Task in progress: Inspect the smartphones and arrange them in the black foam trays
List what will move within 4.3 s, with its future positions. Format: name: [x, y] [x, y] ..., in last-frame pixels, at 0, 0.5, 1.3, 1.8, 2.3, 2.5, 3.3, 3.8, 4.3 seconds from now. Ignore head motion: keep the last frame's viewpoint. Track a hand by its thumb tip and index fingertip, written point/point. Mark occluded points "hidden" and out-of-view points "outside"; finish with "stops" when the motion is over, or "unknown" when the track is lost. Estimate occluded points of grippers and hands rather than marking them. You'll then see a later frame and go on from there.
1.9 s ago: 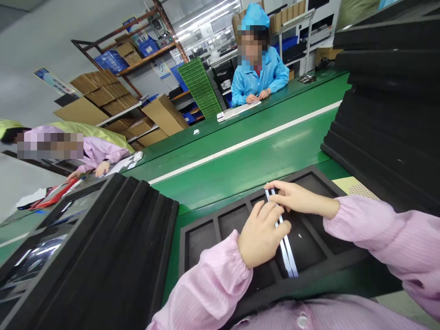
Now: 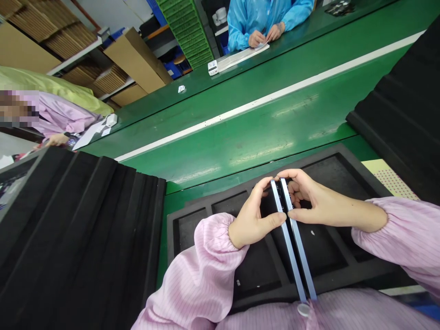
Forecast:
blue-edged smartphone: [288, 241] [299, 231] [283, 261] [274, 243] [284, 254] [285, 245] [355, 211] [337, 182] [337, 182]
blue-edged smartphone: [299, 239] [328, 240] hidden hidden hidden hidden [277, 262] [283, 267] [262, 244]
left hand: [288, 216]/[274, 178] [307, 235]/[283, 203] [287, 287]/[286, 256] [249, 230]/[265, 229] [263, 238]/[271, 239] [262, 236]/[269, 231] [277, 258]/[274, 242] [285, 271]/[285, 252] [245, 229]/[257, 229]
right hand: [288, 212]/[276, 179] [291, 194]/[286, 177] [286, 254]/[277, 237] [288, 229]/[271, 245] [271, 239]/[283, 233] [263, 219]/[275, 222] [351, 188]/[358, 188] [276, 219]/[275, 226] [275, 248]/[269, 247]

